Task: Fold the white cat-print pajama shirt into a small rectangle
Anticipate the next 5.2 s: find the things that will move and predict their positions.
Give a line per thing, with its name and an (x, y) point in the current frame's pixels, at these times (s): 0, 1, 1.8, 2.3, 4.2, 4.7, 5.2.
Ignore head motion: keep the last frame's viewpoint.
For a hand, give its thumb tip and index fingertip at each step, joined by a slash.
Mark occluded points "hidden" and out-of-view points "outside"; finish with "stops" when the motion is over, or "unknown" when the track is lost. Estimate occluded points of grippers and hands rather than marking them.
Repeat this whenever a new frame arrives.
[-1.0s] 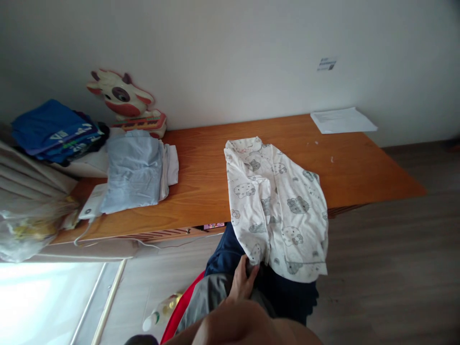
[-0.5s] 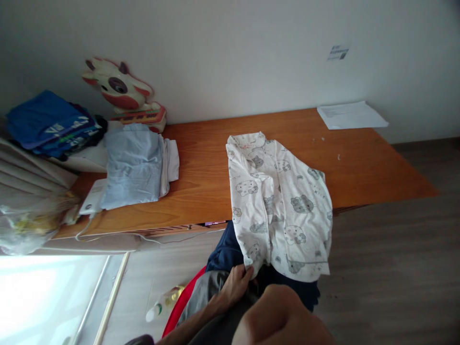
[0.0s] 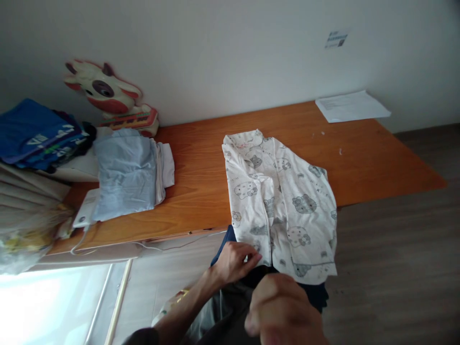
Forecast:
white cat-print pajama shirt: (278, 203) (278, 207) (283, 210) (264, 209) (257, 195) (257, 209) (253, 215)
left hand: (257, 254)/(254, 261) (340, 177)/(318, 183) (288, 157)/(287, 162) (255, 175)/(254, 173) (247, 244)/(243, 235) (229, 244)/(234, 246) (231, 270)/(224, 248)

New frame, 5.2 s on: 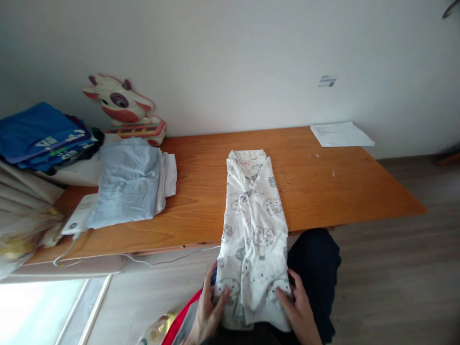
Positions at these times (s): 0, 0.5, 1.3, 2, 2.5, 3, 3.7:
white cat-print pajama shirt: (253, 230) (253, 238) (252, 182) (253, 181) (249, 176) (261, 166) (262, 165)
left hand: (229, 289)/(222, 265) (224, 338)/(233, 300) (225, 158)/(223, 158) (231, 165)/(227, 158) (229, 170)/(238, 163) (238, 176)/(241, 180) (233, 167)/(236, 171)
right hand: (277, 286)/(278, 270) (296, 319)/(287, 301) (273, 162)/(275, 161) (269, 168)/(272, 160) (220, 208)/(221, 188) (296, 188)/(288, 184) (244, 182)/(256, 166)

